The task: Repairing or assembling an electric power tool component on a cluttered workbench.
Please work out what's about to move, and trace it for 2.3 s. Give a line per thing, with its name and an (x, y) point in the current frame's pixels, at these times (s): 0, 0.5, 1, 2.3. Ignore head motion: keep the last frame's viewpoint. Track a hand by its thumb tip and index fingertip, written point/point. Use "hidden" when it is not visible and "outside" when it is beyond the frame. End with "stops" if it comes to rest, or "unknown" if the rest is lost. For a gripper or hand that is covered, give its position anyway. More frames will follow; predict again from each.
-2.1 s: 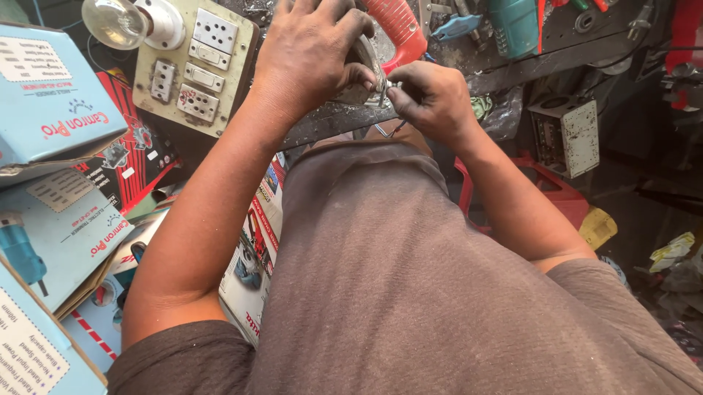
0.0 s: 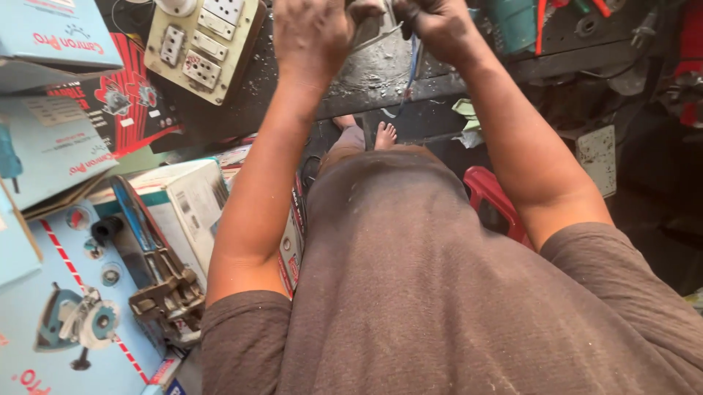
power tool with red handle and metal housing: (379, 15) (381, 21) (376, 27) outside
right hand: (401, 8)/(400, 20) (405, 13)/(406, 24) (401, 27)/(403, 32) (400, 19)/(399, 23)

